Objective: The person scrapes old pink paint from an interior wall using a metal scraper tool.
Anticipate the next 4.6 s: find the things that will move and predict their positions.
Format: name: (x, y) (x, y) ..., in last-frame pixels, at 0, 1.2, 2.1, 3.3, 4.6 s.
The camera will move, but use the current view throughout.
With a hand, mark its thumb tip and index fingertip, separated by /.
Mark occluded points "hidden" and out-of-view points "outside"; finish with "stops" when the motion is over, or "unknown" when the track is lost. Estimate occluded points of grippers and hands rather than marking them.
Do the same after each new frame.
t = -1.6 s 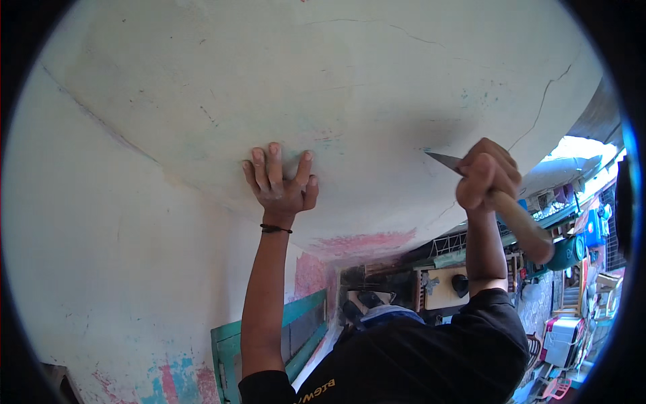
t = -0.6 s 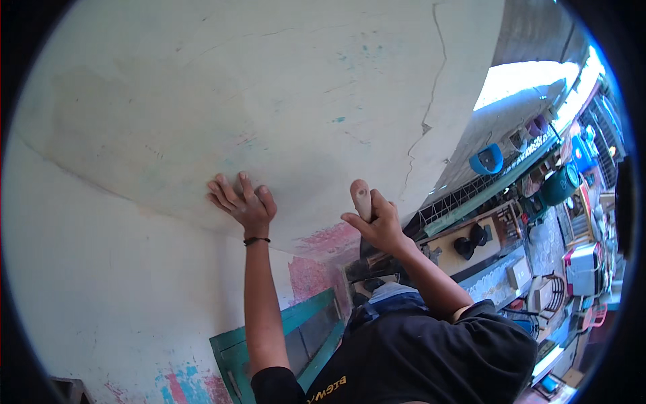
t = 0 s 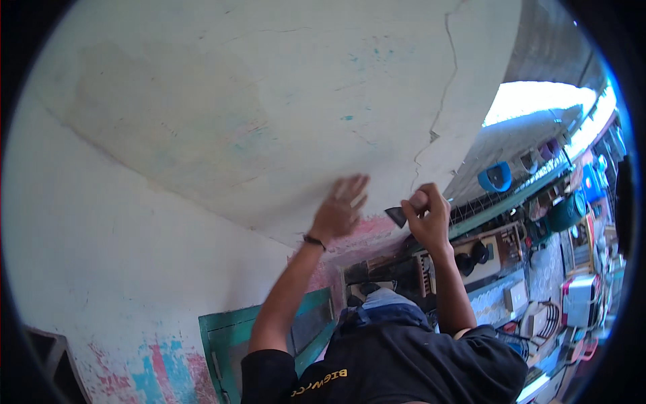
metal scraper with wooden handle: (406, 211) (350, 192) (348, 173) (347, 191) (345, 183)
left hand: (357, 214)/(365, 194) (341, 164)/(349, 164) (334, 140)/(346, 141) (335, 161)/(345, 164) (333, 152)/(343, 155)
right hand: (405, 201)/(418, 194) (357, 219)/(361, 193) (360, 201)/(362, 172) (354, 215)/(356, 190) (353, 210)/(356, 184)

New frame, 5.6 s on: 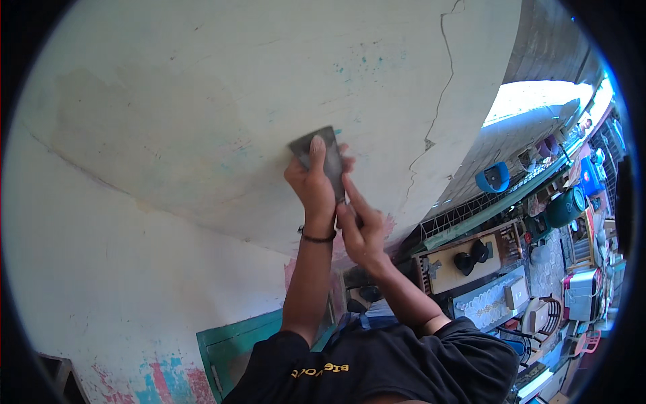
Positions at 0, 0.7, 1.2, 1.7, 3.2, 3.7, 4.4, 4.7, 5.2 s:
metal scraper with wooden handle: (332, 178) (336, 189) (337, 194) (334, 177) (338, 200) (335, 197) (322, 175) (335, 193) (346, 197)
left hand: (318, 143)/(328, 144) (322, 162)/(334, 165) (325, 162)/(333, 163) (323, 146)/(332, 147) (326, 168)/(335, 168) (320, 166)/(331, 169) (301, 144)/(317, 149) (317, 161)/(326, 162) (332, 174)/(348, 182)
right hand: (345, 210)/(347, 180) (345, 224)/(349, 196) (348, 224)/(352, 195) (347, 216)/(351, 186) (347, 226)/(349, 200) (345, 223)/(349, 198) (338, 221)/(342, 186) (343, 241)/(350, 203) (352, 235)/(357, 202)

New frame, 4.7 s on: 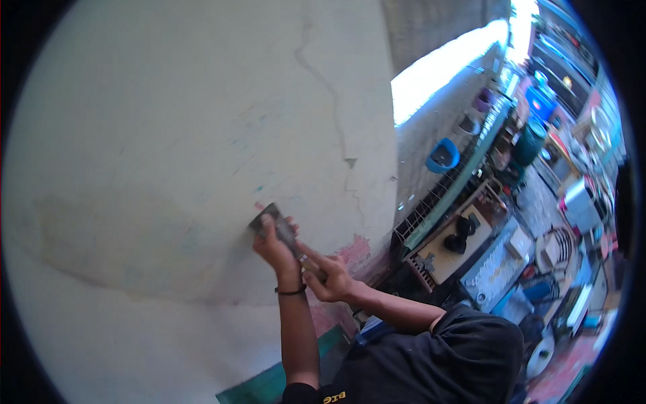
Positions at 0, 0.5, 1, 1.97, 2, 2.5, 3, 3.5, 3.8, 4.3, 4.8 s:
metal scraper with wooden handle: (287, 236) (300, 236) (292, 236) (292, 242) (293, 241) (286, 244) (287, 244) (283, 245) (277, 238) (281, 241) (281, 244)
left hand: (262, 215)/(272, 212) (279, 221)/(297, 222) (269, 223)/(287, 223) (272, 227)/(288, 227) (272, 228)/(288, 229) (268, 232)/(283, 233) (267, 231)/(284, 233) (262, 231)/(280, 234) (253, 223)/(272, 226) (259, 224)/(275, 224) (260, 226)/(275, 229)

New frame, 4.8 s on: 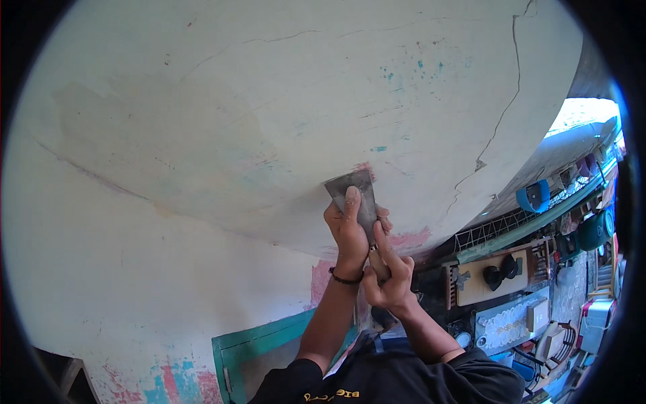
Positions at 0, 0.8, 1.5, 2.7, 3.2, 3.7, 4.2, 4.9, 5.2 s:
metal scraper with wooden handle: (365, 217) (365, 214) (366, 210) (416, 251) (381, 218) (381, 210) (379, 212) (379, 205) (386, 213)
left hand: (351, 187)/(365, 197) (350, 179)/(367, 192) (348, 174)/(366, 186) (380, 264)/(375, 257) (365, 226)/(373, 216) (372, 181)/(385, 180) (369, 182)/(384, 185) (369, 174)/(387, 181) (375, 185)/(392, 191)
right hand: (375, 269)/(378, 225) (373, 261)/(379, 219) (372, 255)/(379, 213) (431, 285)/(429, 257) (391, 256)/(396, 226) (386, 250)/(393, 221) (382, 254)/(389, 225) (384, 251)/(391, 222) (388, 257)/(395, 230)

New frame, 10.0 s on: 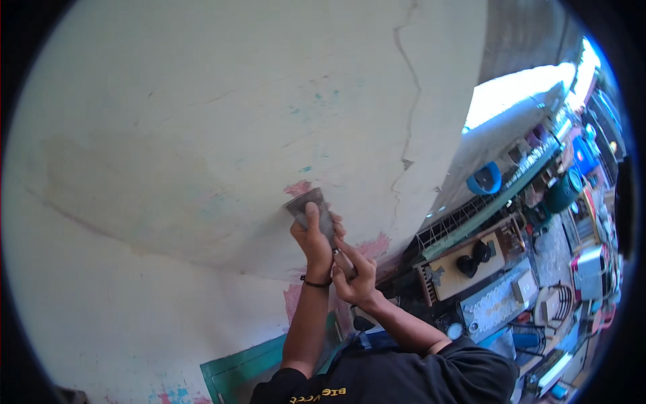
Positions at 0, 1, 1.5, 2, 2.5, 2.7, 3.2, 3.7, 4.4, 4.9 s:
metal scraper with wooden handle: (325, 227) (328, 227) (327, 225) (326, 213) (323, 218) (325, 226) (320, 226) (314, 221) stops
left hand: (307, 201)/(325, 207) (308, 198)/(328, 208) (308, 198)/(328, 209) (306, 189)/(327, 199) (302, 196)/(324, 203) (304, 198)/(325, 208) (297, 198)/(320, 208) (294, 195)/(315, 204) stops

